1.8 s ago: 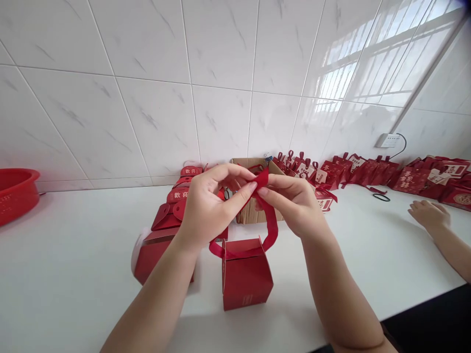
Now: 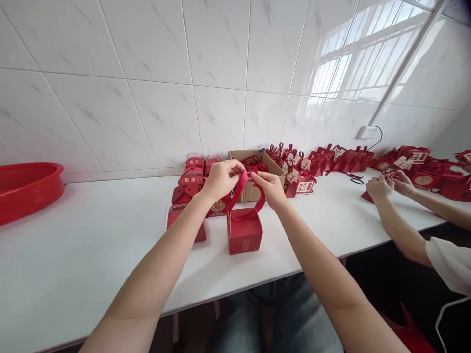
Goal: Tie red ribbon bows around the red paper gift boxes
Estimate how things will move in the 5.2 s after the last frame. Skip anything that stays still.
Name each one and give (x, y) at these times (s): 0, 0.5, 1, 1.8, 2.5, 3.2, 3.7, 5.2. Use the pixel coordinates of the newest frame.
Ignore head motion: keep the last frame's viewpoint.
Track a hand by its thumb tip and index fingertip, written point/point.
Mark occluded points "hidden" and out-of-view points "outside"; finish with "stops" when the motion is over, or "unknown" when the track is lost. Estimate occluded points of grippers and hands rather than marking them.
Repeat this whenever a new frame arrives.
red paper gift box: (244, 231) (244, 231) (244, 231) (239, 235) (247, 250) (247, 250) (247, 250) (248, 254)
red satin ribbon: (246, 183) (240, 189) (243, 209) (248, 218) (251, 230) (245, 231) (248, 230) (250, 232)
left hand: (240, 176)/(246, 175) (210, 188)/(207, 173) (193, 208)/(179, 189) (175, 214)/(164, 201) (203, 213)/(202, 210) (243, 236)/(242, 228) (244, 237)/(245, 230) (245, 231)/(247, 225)
right hand: (252, 174)/(248, 180) (276, 182)/(274, 186) (294, 198)/(291, 199) (317, 218)/(316, 219) (316, 225)/(322, 218) (253, 237)/(251, 224) (256, 237)/(251, 224) (250, 245)/(242, 223)

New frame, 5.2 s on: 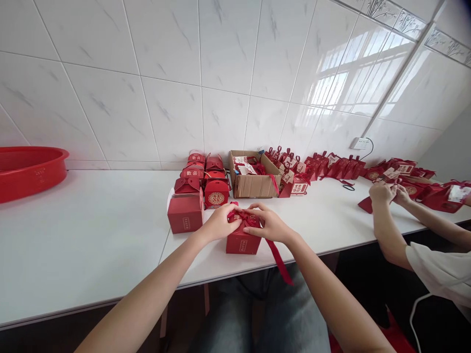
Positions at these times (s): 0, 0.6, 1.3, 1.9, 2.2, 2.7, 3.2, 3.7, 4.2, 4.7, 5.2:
red paper gift box: (244, 234) (250, 232) (250, 232) (250, 232) (250, 232) (250, 232) (254, 237) (252, 237) (251, 239) (252, 241) (247, 243)
red satin ribbon: (246, 220) (245, 219) (245, 220) (251, 222) (253, 223) (261, 212) (253, 216) (252, 214) (252, 224) (252, 221) (250, 217)
left hand: (242, 219)/(244, 214) (210, 198)/(206, 195) (207, 211)/(196, 222) (228, 188)/(219, 195) (229, 196)/(233, 195) (250, 209)/(252, 211) (255, 204)/(250, 214) (255, 208)/(253, 209) (240, 214)/(237, 209) (242, 219)/(241, 220) (246, 196)/(243, 196)
right hand: (245, 231)/(239, 212) (263, 231)/(267, 240) (271, 220)/(279, 231) (276, 226)/(283, 237) (273, 230)/(275, 239) (272, 217)/(267, 218) (252, 218)/(247, 216) (251, 217)/(251, 219) (252, 225)/(250, 227) (252, 221)/(248, 223) (247, 219)/(248, 229)

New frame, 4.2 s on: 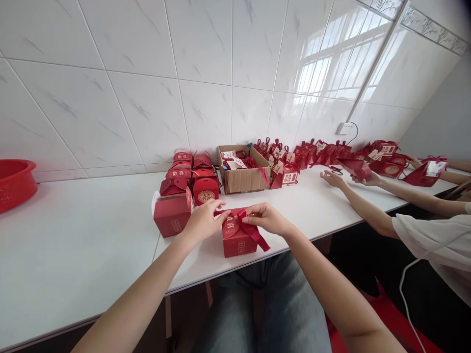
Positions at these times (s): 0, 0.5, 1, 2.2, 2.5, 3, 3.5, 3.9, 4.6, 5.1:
red paper gift box: (240, 234) (241, 236) (235, 239) (231, 236) (230, 233) (233, 232) (231, 233) (232, 229) (230, 231) (228, 232)
left hand: (230, 210)/(227, 206) (231, 215)/(231, 216) (234, 192)/(232, 191) (236, 216)/(236, 217) (237, 216)/(235, 217) (233, 210)/(238, 211) (234, 209)/(239, 210) (230, 209)/(233, 205) (234, 213)/(238, 214) (236, 210)/(239, 211)
right hand: (242, 220)/(240, 222) (243, 216)/(239, 218) (237, 214)/(239, 224) (235, 222)/(235, 216) (240, 217)/(237, 214) (244, 211)/(240, 211) (239, 210)/(238, 218) (238, 206)/(235, 215) (254, 221)/(248, 211) (254, 221)/(240, 211)

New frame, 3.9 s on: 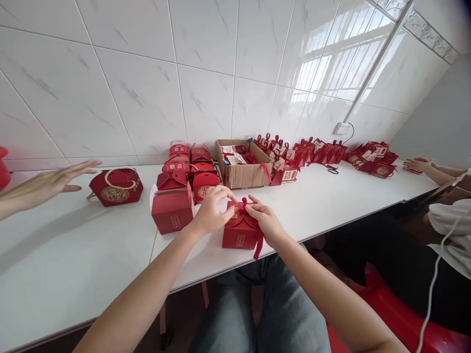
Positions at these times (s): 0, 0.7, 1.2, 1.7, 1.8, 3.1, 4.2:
red satin ribbon: (244, 209) (242, 213) stops
left hand: (234, 205)/(238, 202) (238, 209)/(242, 211) (241, 207)/(243, 208) (238, 205)/(245, 203) (238, 204)/(244, 202) (236, 205)/(237, 200) (238, 213)/(242, 209)
right hand: (243, 203)/(239, 212) (258, 218)/(253, 208) (259, 218)/(245, 208) (255, 223)/(244, 224) (256, 213)/(246, 205) (260, 211)/(238, 216) (261, 210)/(252, 208)

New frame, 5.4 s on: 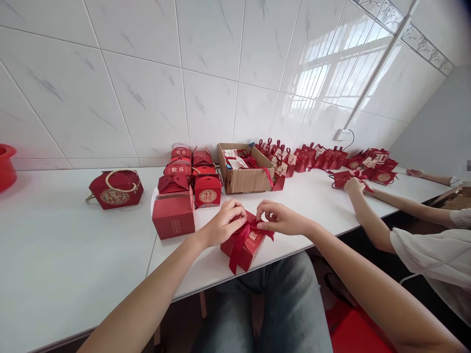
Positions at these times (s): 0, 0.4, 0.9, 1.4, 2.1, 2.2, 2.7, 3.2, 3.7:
red paper gift box: (243, 243) (243, 243) (242, 244) (243, 244) (246, 243) (246, 243) (247, 244) (247, 250) (248, 252)
left hand: (245, 218)/(244, 226) (247, 219)/(244, 225) (247, 216)/(243, 226) (246, 213)/(243, 226) (245, 218)/(236, 224) (244, 219)/(235, 224) (250, 217)/(229, 223) (257, 226)/(238, 231) (255, 231)/(243, 237)
right hand: (257, 227)/(259, 224) (256, 222)/(259, 222) (255, 223)/(253, 225) (247, 218)/(252, 217) (247, 230)/(251, 228) (248, 230)/(252, 229) (252, 215)/(252, 217) (253, 213)/(253, 215) (249, 219)/(253, 220)

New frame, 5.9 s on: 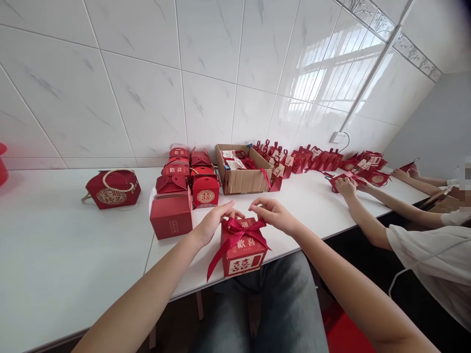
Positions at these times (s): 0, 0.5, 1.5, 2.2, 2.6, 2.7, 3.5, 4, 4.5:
red paper gift box: (244, 249) (244, 250) (245, 244) (277, 231) (302, 188) (296, 182) (287, 177) stops
red satin ribbon: (242, 231) (240, 231) (243, 230) (274, 219) (305, 180) (299, 174) (288, 171) stops
left hand: (236, 200)/(229, 222) (247, 217)/(231, 227) (243, 209)/(234, 222) (241, 206)/(244, 203) (255, 236)/(258, 226) stops
right hand: (251, 208)/(251, 214) (240, 231)/(243, 232) (276, 225)/(269, 212) (280, 247)/(286, 208) (291, 189)/(315, 182) (287, 186)/(310, 180) (288, 179)/(296, 179) (277, 186)/(289, 180) (285, 183)/(291, 178)

